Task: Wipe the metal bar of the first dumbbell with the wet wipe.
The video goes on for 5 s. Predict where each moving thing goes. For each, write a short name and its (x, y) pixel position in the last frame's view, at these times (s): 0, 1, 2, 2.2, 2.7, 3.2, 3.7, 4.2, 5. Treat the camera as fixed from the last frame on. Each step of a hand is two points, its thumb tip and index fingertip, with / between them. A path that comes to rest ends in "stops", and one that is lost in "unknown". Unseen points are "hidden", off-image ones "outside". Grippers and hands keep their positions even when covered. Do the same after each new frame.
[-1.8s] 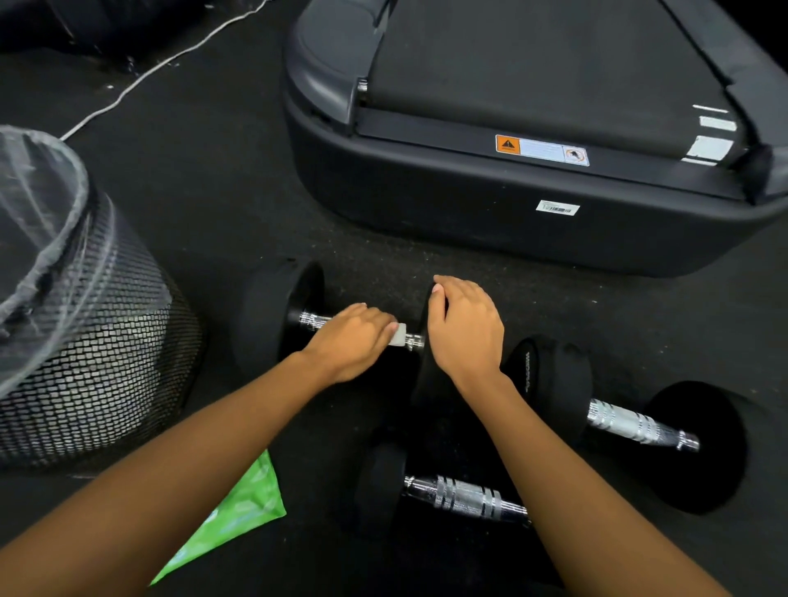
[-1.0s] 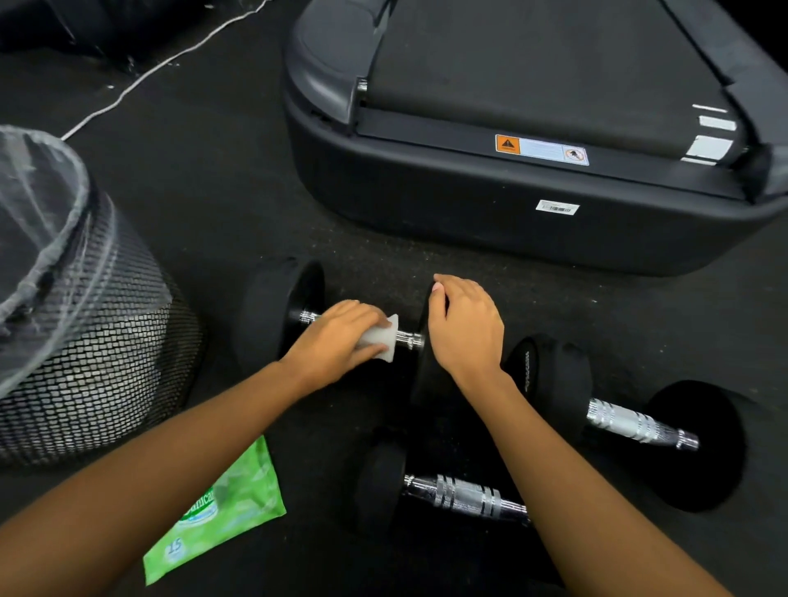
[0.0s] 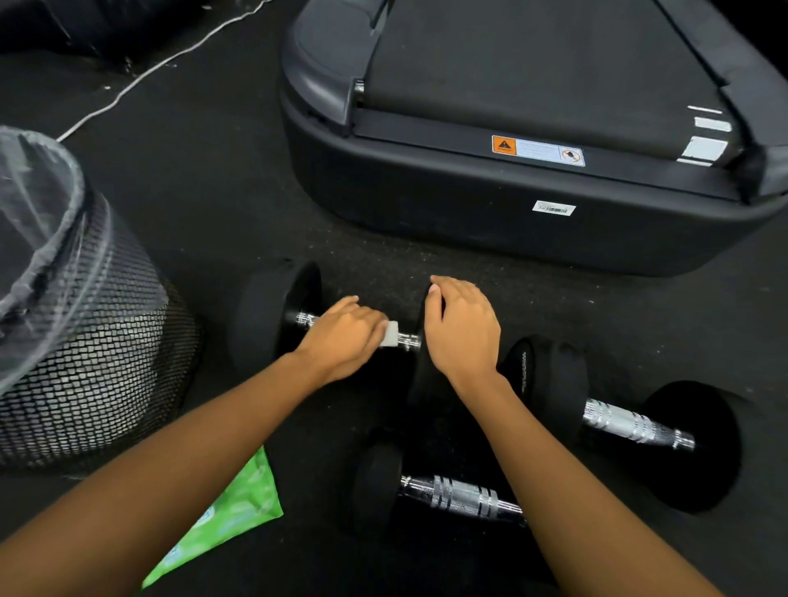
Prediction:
white wet wipe: (389, 334) (388, 341) (394, 332) (408, 335) (405, 344) (389, 342) (406, 346) (410, 337) (405, 334)
left hand: (384, 318)/(384, 319) (371, 351)/(384, 327) (388, 317)/(390, 321) (403, 322)/(400, 331) (407, 330)/(413, 322) (379, 351)/(387, 333) (389, 351)/(401, 339) (403, 318)/(402, 323) (400, 317)/(390, 328)

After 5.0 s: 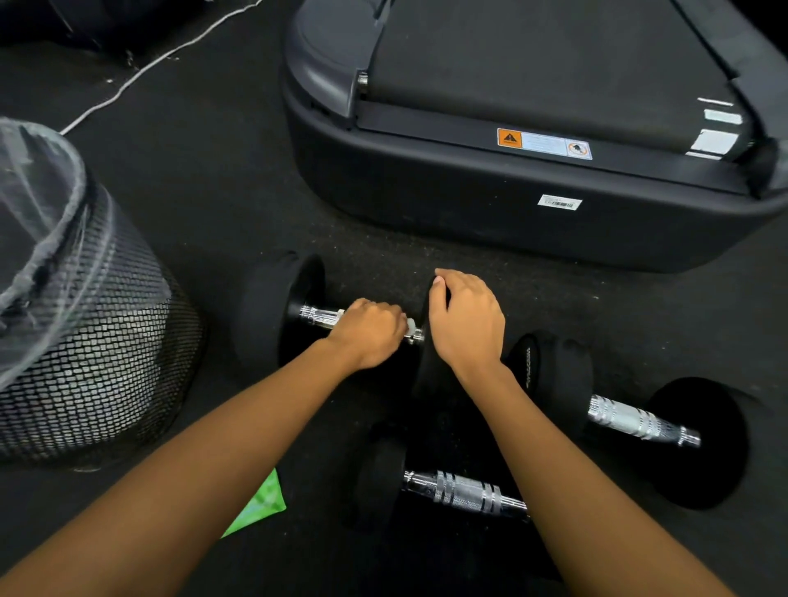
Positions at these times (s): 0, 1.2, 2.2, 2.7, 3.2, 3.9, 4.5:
white wet wipe: (409, 329) (390, 327) (392, 336) (396, 337) (383, 333) (410, 330) (411, 337)
left hand: (403, 312)/(393, 323) (384, 307)/(378, 315) (401, 330)/(398, 315) (391, 343)/(393, 328) (381, 338)/(382, 317) (410, 311)/(395, 331) (413, 326)/(410, 319)

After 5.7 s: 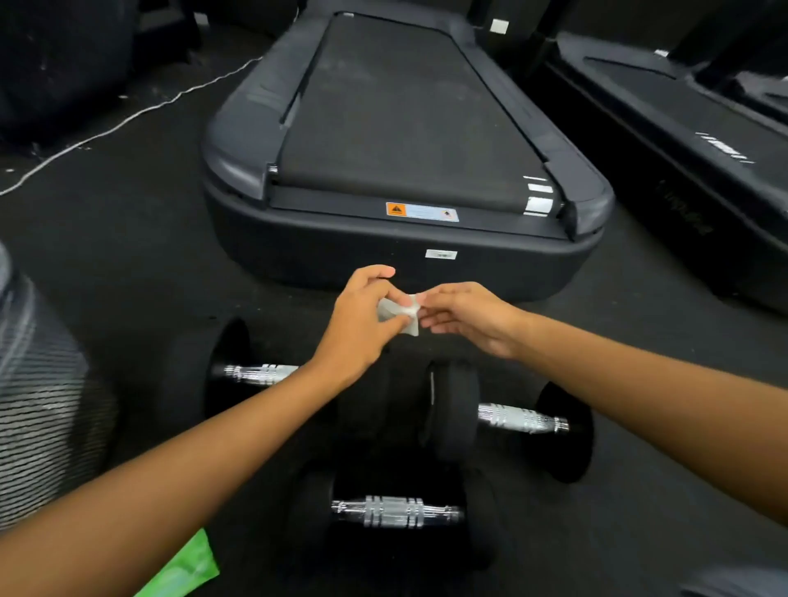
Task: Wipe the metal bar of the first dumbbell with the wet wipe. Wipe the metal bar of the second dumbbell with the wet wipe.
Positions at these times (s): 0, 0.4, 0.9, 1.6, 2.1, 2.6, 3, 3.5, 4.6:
white wet wipe: (401, 314) (510, 352) (490, 411) (473, 412) (477, 417) (495, 418) stops
left hand: (406, 317)/(407, 302) (511, 353)/(497, 323) (480, 361)/(484, 339) (471, 375)/(468, 351) stops
right hand: (417, 299)/(410, 307) (522, 340)/(518, 324) (495, 400)/(490, 389) (473, 398)/(464, 393) (468, 408)/(465, 394) (490, 417)/(484, 393) (491, 417)/(482, 393) (490, 415)/(482, 389) (492, 430)/(496, 404)

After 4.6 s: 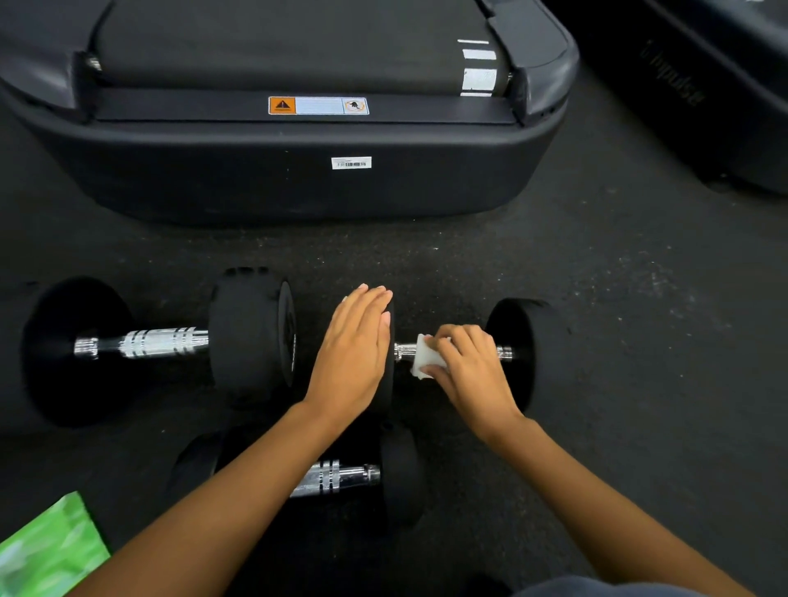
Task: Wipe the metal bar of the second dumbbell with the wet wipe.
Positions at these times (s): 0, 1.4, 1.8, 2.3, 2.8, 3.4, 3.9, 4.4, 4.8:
white wet wipe: (427, 357) (405, 358) (406, 356) (409, 358) (418, 359) (438, 358) (423, 360) (427, 359) (410, 359)
right hand: (428, 370)/(432, 339) (406, 360)/(398, 329) (418, 376)/(409, 343) (420, 366)/(409, 334) (427, 354)/(409, 327) (451, 361)/(435, 332) (426, 359)/(413, 328) (430, 356)/(416, 326) (424, 362)/(406, 333)

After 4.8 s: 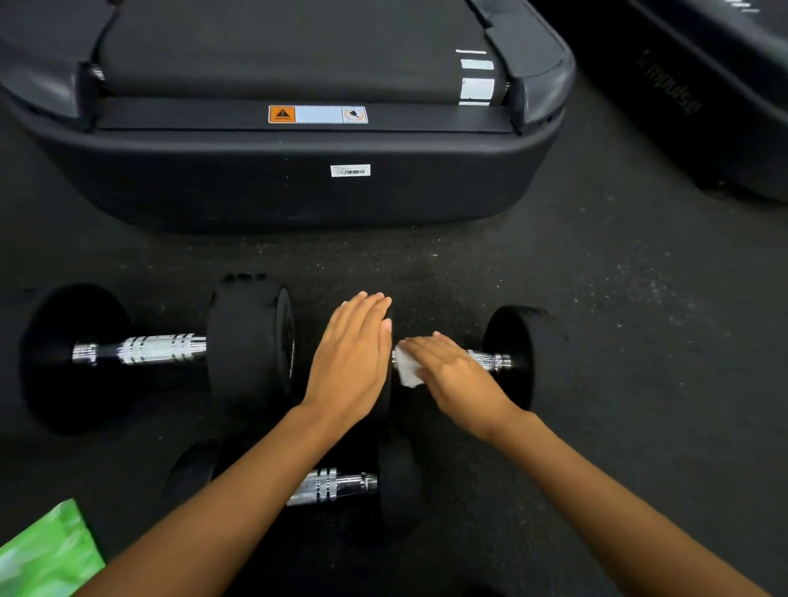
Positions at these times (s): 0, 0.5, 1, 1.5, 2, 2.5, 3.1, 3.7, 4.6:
right hand: (423, 368)/(405, 339) (425, 377)/(403, 340) (416, 364)/(408, 332) (413, 371)/(401, 337) (404, 357)/(399, 332) (411, 357)/(399, 336) (425, 369)/(420, 348) (410, 369)/(403, 357) (412, 375)/(406, 355)

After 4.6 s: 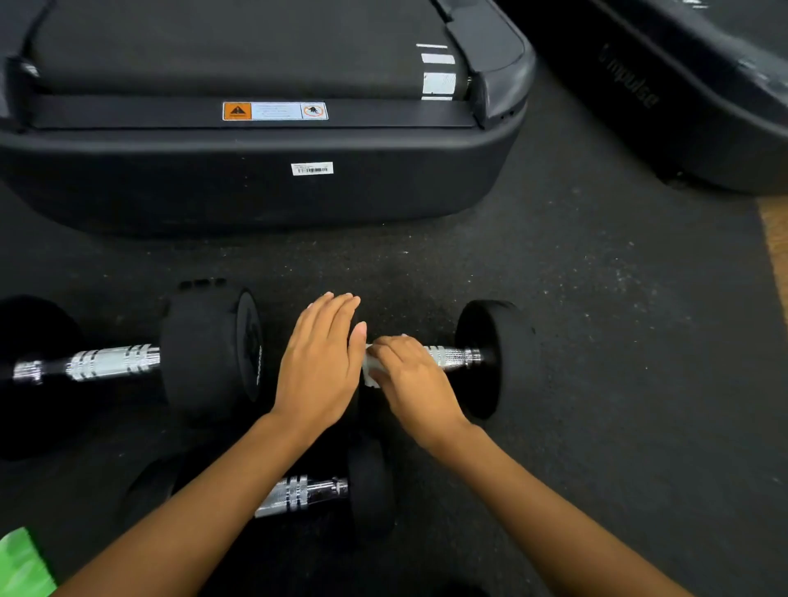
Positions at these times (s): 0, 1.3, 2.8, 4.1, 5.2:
white wet wipe: (372, 367) (444, 364) (470, 352) (471, 364) (472, 352)
left hand: (361, 323)/(351, 300) (437, 373)/(440, 351) (466, 339)/(448, 344) (461, 376)/(466, 355) (468, 337)/(457, 344)
right hand: (382, 375)/(375, 355) (503, 313)/(490, 300) stops

